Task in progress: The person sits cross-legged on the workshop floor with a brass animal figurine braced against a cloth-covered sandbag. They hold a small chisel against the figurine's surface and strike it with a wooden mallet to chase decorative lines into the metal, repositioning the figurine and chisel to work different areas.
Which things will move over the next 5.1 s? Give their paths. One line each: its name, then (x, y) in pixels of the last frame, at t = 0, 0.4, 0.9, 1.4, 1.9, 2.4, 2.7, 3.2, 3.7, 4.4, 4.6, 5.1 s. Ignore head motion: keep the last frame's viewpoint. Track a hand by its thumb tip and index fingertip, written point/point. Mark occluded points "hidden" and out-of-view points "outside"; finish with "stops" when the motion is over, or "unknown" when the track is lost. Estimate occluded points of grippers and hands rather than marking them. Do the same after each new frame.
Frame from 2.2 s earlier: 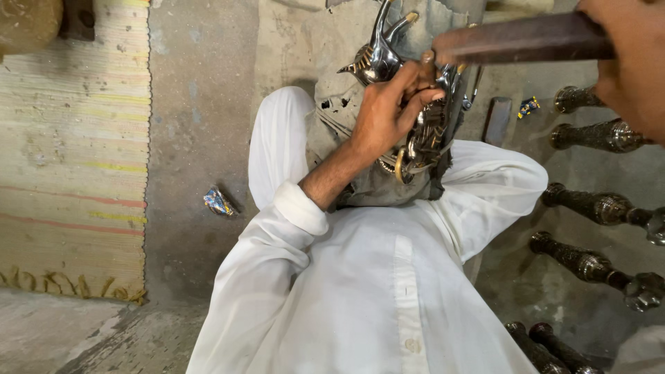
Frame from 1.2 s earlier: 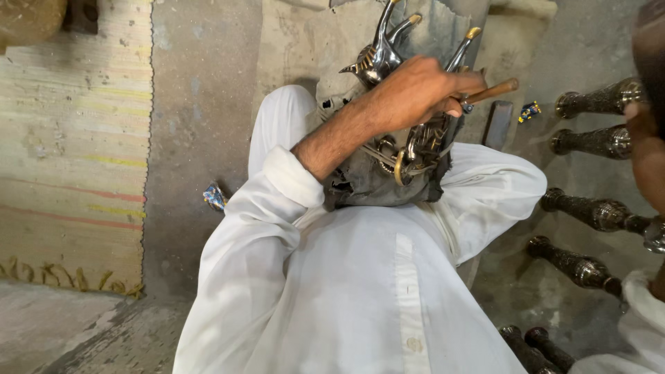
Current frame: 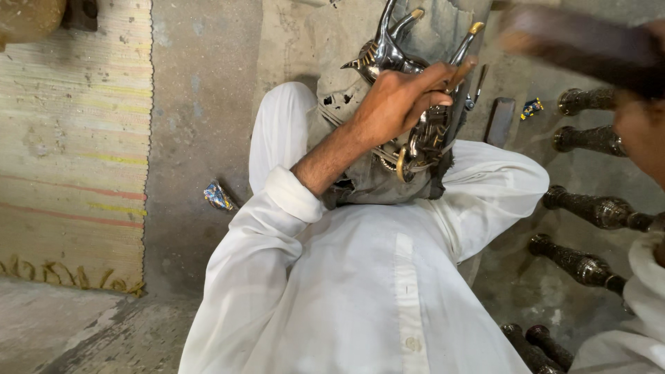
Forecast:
small chisel with brown handle: (457, 77) (458, 76) (400, 102) (402, 142) (378, 65) (406, 64) (406, 67) (411, 67) (432, 66) (462, 112) stops
dark wooden mallet stick: (592, 50) (561, 68) (453, 128) (442, 141) (488, 132) (502, 53) (484, 13) (493, 12) (531, 24) (560, 132) (532, 145) (511, 150)
brass animal figurine: (422, 96) (422, 96) (422, 96) (398, 112) (406, 114) stops
left hand: (446, 101)/(449, 74) (447, 103)/(447, 76) (418, 127)/(416, 107) (412, 168)/(412, 156) (396, 96)/(390, 74) (418, 88)/(399, 70) (417, 90)/(396, 76) (425, 91)/(405, 69) (433, 96)/(429, 65) (438, 125)/(464, 102) (440, 118)/(463, 100) (441, 124)/(463, 102)
right hand: (606, 70)/(616, 47) (584, 97)/(588, 67) (418, 151)/(427, 142) (405, 163)/(420, 151) (456, 148)/(462, 131) (510, 76)/(525, 47) (542, 18)/outside (559, 21)/outside (587, 43)/(576, 4) (565, 155)/(587, 132) (543, 175)/(561, 157) (495, 175)/(515, 168)

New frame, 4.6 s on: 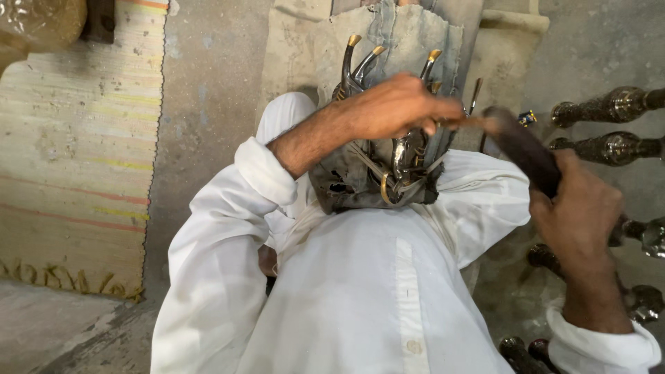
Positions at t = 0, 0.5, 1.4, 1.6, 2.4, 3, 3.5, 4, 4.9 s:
small chisel with brown handle: (460, 122) (460, 123) (426, 87) (426, 87) (464, 128) (468, 130) (448, 89) (425, 97) (470, 119)
dark wooden mallet stick: (528, 156) (508, 161) (520, 140) (609, 94) (604, 152) (587, 179) (547, 152) (532, 85) (540, 155)
left hand: (437, 128)/(458, 110) (438, 134)/(459, 112) (425, 116)/(419, 87) (426, 116)/(417, 89) (436, 139)/(464, 115) (440, 143)/(466, 120) (438, 118)/(442, 89) (424, 120)/(418, 93) (443, 132)/(467, 109)
right hand: (540, 185)/(557, 167) (493, 185)/(513, 178) (517, 162)/(540, 152) (552, 111)/(585, 92) (563, 169)/(578, 163) (540, 178)/(564, 171) (535, 177)/(557, 161) (559, 124)/(575, 95) (547, 181)/(569, 169)

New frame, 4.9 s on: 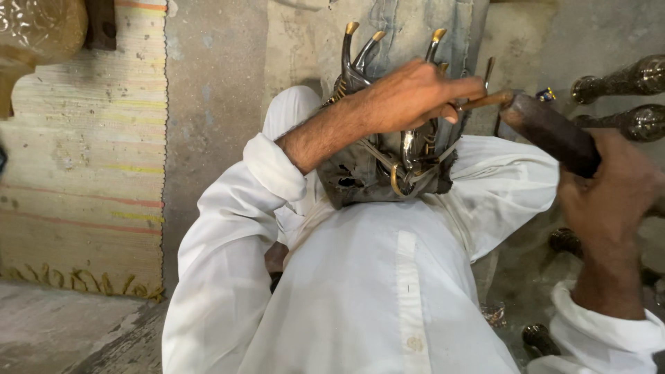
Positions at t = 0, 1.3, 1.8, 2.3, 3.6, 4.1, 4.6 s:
small chisel with brown handle: (481, 102) (459, 74) (448, 90) (473, 94) (459, 79) (423, 44) (441, 46)
dark wooden mallet stick: (558, 135) (562, 108) (546, 73) (627, 87) (545, 90) (513, 91) (553, 12)
left hand: (453, 117)/(478, 91) (446, 100)/(452, 72) (440, 108)/(438, 82) (445, 117)/(465, 87) (442, 101)/(445, 72) (422, 78)/(415, 42) (440, 77)/(439, 40)
right hand: (567, 162)/(590, 148) (589, 141)/(600, 121) (594, 101)/(602, 85) (576, 135)/(590, 115) (562, 126)/(579, 104) (506, 131)/(527, 109) (575, 58)/(585, 27)

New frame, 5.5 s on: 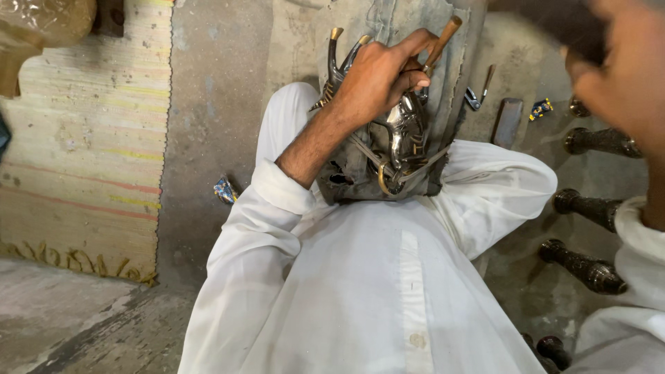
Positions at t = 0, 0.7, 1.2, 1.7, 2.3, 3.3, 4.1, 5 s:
small chisel with brown handle: (439, 46) (423, 46) (415, 53) (449, 59) (454, 66) (424, 63) (447, 56) (458, 86)
dark wooden mallet stick: (561, 21) (545, 7) (597, 3) (560, 39) (641, 46) (519, 33) (562, 24) (566, 92)
left hand: (434, 78)/(435, 45) (429, 76)/(419, 41) (427, 77)/(411, 44) (449, 85)/(453, 46) (444, 93)/(449, 62) (428, 87)/(422, 53) (451, 85)/(447, 45) (442, 105)/(450, 80)
right hand: (571, 53)/(587, 32) (561, 27)/(578, 21) (570, 19)/(584, 23) (601, 68)/(600, 47) (599, 94)/(608, 78) (586, 51)/(584, 16) (595, 40)/(594, 17) (602, 123)/(609, 115)

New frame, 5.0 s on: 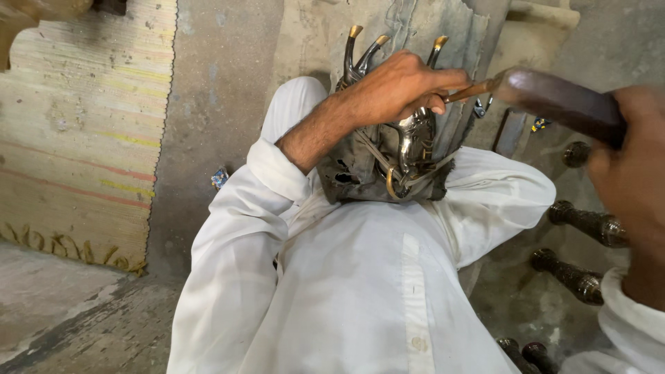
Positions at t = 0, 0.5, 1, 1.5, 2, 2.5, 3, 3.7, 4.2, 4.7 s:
small chisel with brown handle: (468, 92) (436, 63) (434, 58) (466, 73) (469, 97) (456, 68) (437, 60) (469, 79) (472, 89) (465, 65)
dark wooden mallet stick: (569, 106) (614, 28) (577, 12) (623, 32) (567, 110) (631, 56) (558, 13) (576, 70) (627, 89) (564, 121)
left hand: (449, 110)/(461, 86) (438, 89)/(433, 62) (444, 86)/(434, 54) (461, 99)/(462, 72) (451, 115)/(465, 91) (449, 98)/(447, 73) (446, 86)/(435, 61) (461, 103)/(464, 75) (454, 112)/(459, 88) (459, 92)/(468, 62)
right hand: (603, 139)/(610, 132) (584, 65)/(605, 25) (597, 33)/(605, 5) (617, 72)/(626, 30) (592, 138)/(608, 129) (590, 97)/(609, 79) (580, 29)/(590, 0) (605, 93)/(609, 74) (598, 116)/(612, 113) (595, 156)/(598, 125)

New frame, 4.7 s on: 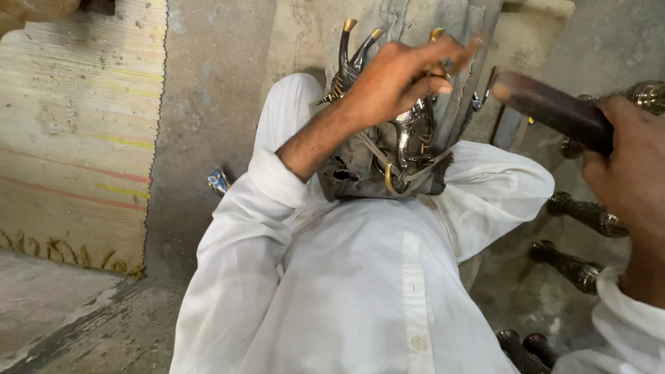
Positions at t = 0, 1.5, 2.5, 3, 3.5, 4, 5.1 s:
small chisel with brown handle: (461, 58) (362, 96) (377, 130) (383, 143) (401, 78) (433, 78) (454, 84)
dark wooden mallet stick: (561, 112) (492, 170) (455, 169) (455, 173) (475, 173) (560, 83) (556, 102)
left hand: (455, 86)/(464, 55) (378, 128)/(375, 103) unknown
right hand: (592, 147)/(595, 115) (463, 168)/(469, 164) (434, 169)/(439, 167) (432, 172)/(437, 168) (451, 161)/(448, 157) (517, 113)/(544, 98) (572, 132)/(588, 107)

